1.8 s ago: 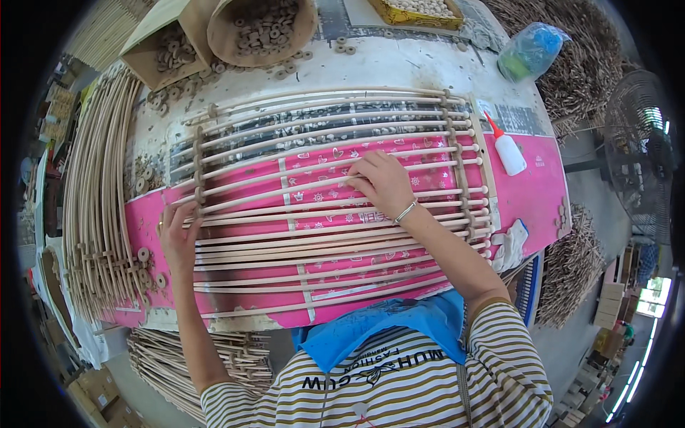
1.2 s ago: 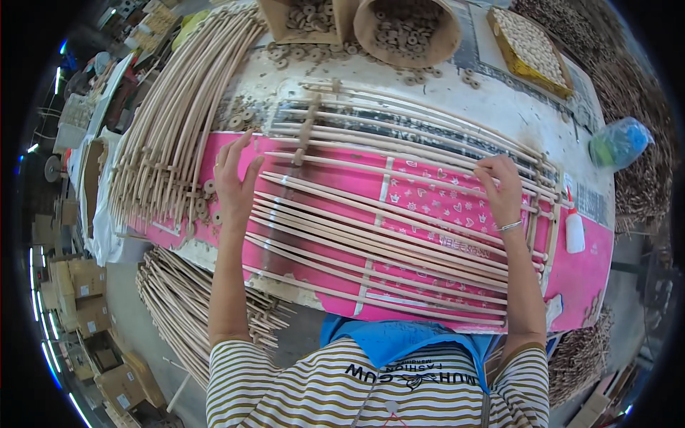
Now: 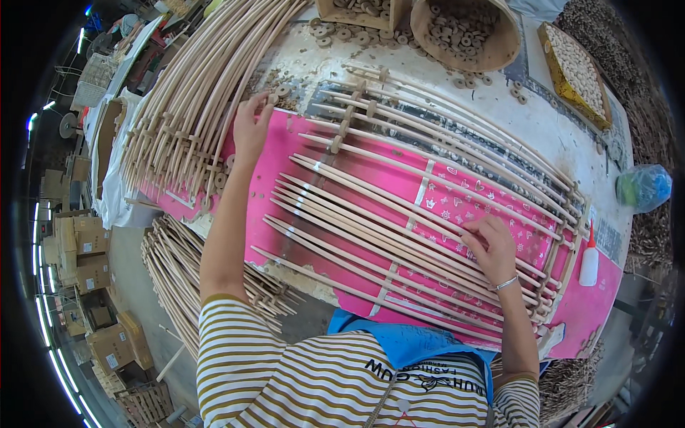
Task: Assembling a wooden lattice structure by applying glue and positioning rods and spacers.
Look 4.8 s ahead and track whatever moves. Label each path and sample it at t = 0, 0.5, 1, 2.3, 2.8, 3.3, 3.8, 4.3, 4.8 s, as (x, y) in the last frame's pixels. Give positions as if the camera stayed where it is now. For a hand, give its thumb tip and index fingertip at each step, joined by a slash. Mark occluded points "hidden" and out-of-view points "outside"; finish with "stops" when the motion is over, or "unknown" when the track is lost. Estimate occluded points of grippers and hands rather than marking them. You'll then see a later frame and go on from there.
long wooden rod: (441, 179) (441, 179) (441, 179) (441, 179) (441, 179) (441, 179) (444, 161) stops
long wooden rod: (417, 210) (415, 201) (412, 194) (432, 198) (429, 195) (429, 194) (436, 179) stops
small brown spacer ring: (272, 98) (276, 143) (294, 153) (324, 158) (325, 162) (326, 162) (338, 144) stops
left hand: (270, 107)/(267, 95) (270, 139)/(278, 136) (287, 144)/(296, 144) (295, 160)/(292, 135) (320, 170)/(325, 149) (323, 171)/(328, 149) (282, 140)/(274, 116) (269, 128)/(261, 108) (273, 105)/(272, 90)
right hand: (468, 236)/(472, 227) (471, 232)/(474, 230) (467, 225)/(471, 222) (472, 221)/(477, 216) (472, 216)/(476, 213) (469, 215)/(476, 210) (501, 197)/(505, 194) (504, 189)/(508, 186) (503, 192)/(509, 186)

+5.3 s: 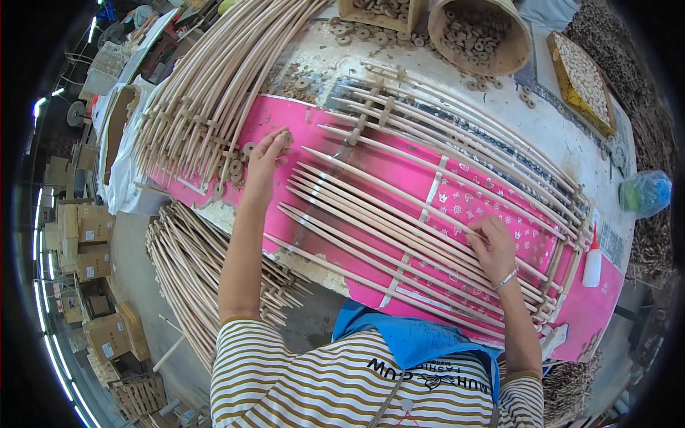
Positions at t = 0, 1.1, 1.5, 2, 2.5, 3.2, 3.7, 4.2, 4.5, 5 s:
long wooden rod: (449, 174) (449, 174) (449, 174) (449, 174) (449, 174) (449, 174) (455, 151) (453, 154) (454, 155) hidden
long wooden rod: (426, 208) (427, 191) (427, 192) (449, 199) (441, 193) (441, 191) (448, 173) stops
small brown spacer ring: (286, 139) (312, 148) (316, 151) (326, 148) (346, 157) (343, 153) (355, 137) stops
small brown spacer ring: hidden hidden hidden hidden hidden hidden hidden hidden (300, 77) (287, 126)
left hand: (282, 137)/(287, 129) (314, 146)/(282, 126) (321, 146)/(287, 123) (322, 146)/(296, 117) (332, 160)/(331, 129) (339, 164)/(344, 143) (293, 131)/(284, 109) (293, 101)/(291, 80) (304, 87)/(305, 75) (288, 130)/(288, 121)
right hand: (470, 236)/(475, 228) (477, 223)/(485, 218) (477, 222)/(484, 217) (470, 210)/(477, 207) (479, 215)/(484, 212) (475, 212)/(481, 204) (518, 166)/(520, 161) (512, 159)/(515, 156) (513, 158)/(514, 153) (463, 247)/(466, 241)

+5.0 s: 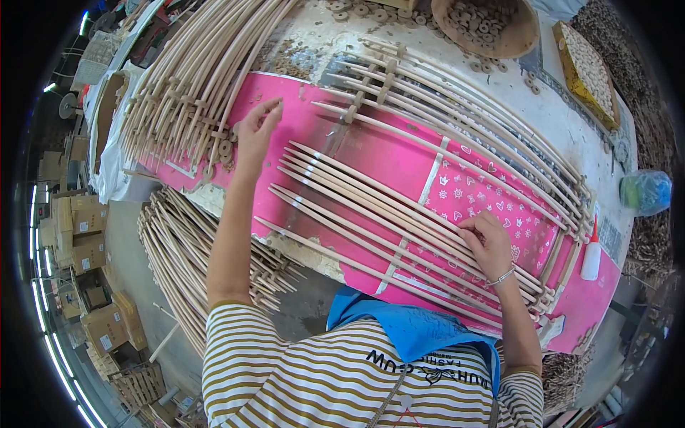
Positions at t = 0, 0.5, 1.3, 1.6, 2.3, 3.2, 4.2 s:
long wooden rod: (417, 209) (419, 196) (427, 183) (432, 183) (436, 175) (440, 169) (440, 169)
long wooden rod: hidden hidden hidden (423, 216) (423, 216) (417, 208) (416, 195)
small brown spacer ring: (278, 105) (277, 128) (313, 132) (308, 130) (335, 137) (338, 130) (338, 130)
small brown spacer ring: hidden hidden hidden hidden hidden (240, 130) (275, 124)
left hand: (279, 109)/(280, 99) (272, 129)/(281, 120) (311, 127)/(287, 102) (304, 126)/(282, 96) (327, 144)/(332, 114) (239, 128)/(238, 114) (267, 126)/(276, 119)
right hand: (462, 233)/(465, 227) (465, 229)/(467, 225) (471, 214)/(474, 210) (464, 200)/(470, 195) (475, 197)/(480, 192) (466, 239)/(470, 230) (468, 229)/(472, 225)

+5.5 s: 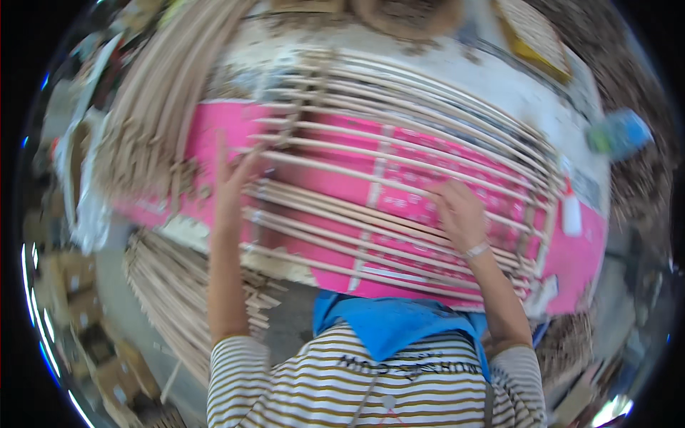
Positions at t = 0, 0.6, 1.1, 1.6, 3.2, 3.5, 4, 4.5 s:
long wooden rod: hidden (383, 214) (383, 214) (383, 214) (377, 202) (375, 200) (376, 194) (378, 194)
small brown spacer ring: (258, 156) (266, 153) (275, 158) stops
small brown spacer ring: hidden hidden hidden hidden (237, 161) (255, 166) (264, 172) (274, 175)
left hand: (255, 154)/(226, 132) (263, 153)/(246, 129) (272, 170)/(272, 145) (268, 164)/(265, 144) (230, 162)/(233, 151) (250, 165)/(229, 143) (261, 171)/(234, 145) (265, 181)/(246, 154)
right hand: (431, 197)/(433, 188) (431, 187)/(435, 185) (436, 187)/(439, 184) (434, 189)/(438, 182) (428, 221)/(430, 218) (424, 222)/(427, 214) (427, 209)/(430, 204) (431, 209)/(434, 204)

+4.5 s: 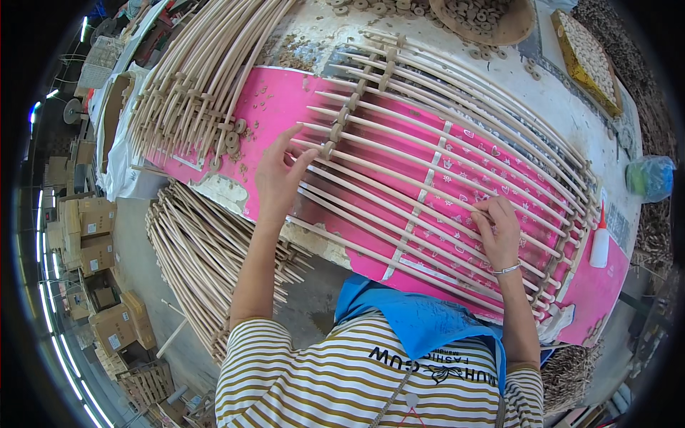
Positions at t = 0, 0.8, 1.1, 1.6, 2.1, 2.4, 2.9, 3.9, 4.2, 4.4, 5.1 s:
long wooden rod: (441, 170) (441, 170) (441, 170) (445, 152) (447, 148) (447, 148) hidden hidden hidden hidden hidden
long wooden rod: (428, 189) (431, 190) (432, 189) (438, 170) stops
small brown spacer ring: (326, 151) (325, 151) (325, 150) (335, 132) stops
small brown spacer ring: hidden hidden hidden hidden hidden hidden hidden (269, 91) (264, 132) (265, 130) (269, 137)
left hand: (317, 155)/(301, 125) (323, 163)/(324, 140) (324, 162)/(325, 141) (278, 135)/(271, 116) (233, 153)/(225, 139) (245, 141)/(238, 124) (331, 39)/(326, 17) (273, 95)/(275, 84) (269, 140)/(268, 128) (268, 138)/(265, 126) (262, 142)/(266, 131)
right hand: (475, 214)/(480, 210) (473, 212)/(478, 203) (471, 212)/(477, 206) (503, 189)/(506, 184) (505, 181)/(507, 177) (505, 191)/(509, 182) (488, 223)/(489, 215) (485, 238)/(488, 226) (479, 241)/(484, 232) (477, 236)/(482, 230) (481, 234)/(482, 229)

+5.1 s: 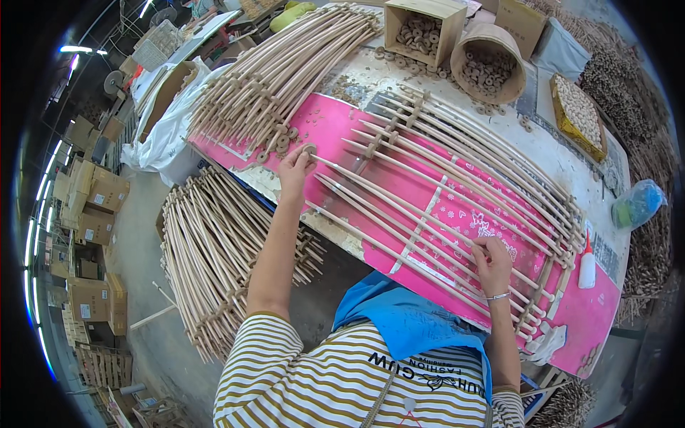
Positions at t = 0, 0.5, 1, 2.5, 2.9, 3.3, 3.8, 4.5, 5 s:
long wooden rod: (421, 230) (421, 230) (421, 230) (421, 230) (426, 230) (425, 219) (422, 218) (444, 226) (434, 217)
small brown spacer ring: (310, 151) (324, 153) (339, 154) (362, 160) stops
small brown spacer ring: hidden (307, 150) (307, 150) (307, 150) (305, 150) (314, 156) (329, 166) (334, 168) (351, 178)
left hand: (306, 152)/(310, 145) (322, 160)/(322, 146) (336, 162)/(334, 148) (336, 158)/(333, 146) (307, 156)/(305, 141) (310, 151)/(317, 151) (325, 160)/(333, 166) (330, 163)/(335, 165) (340, 179)/(338, 163)
right hand: (476, 248)/(477, 243) (475, 241)/(479, 235) (477, 237)/(481, 232) (480, 237)/(485, 232) (461, 261)/(465, 253) (470, 251)/(471, 247) (470, 249)/(473, 243) (467, 236)/(470, 234) (476, 240)/(478, 240)

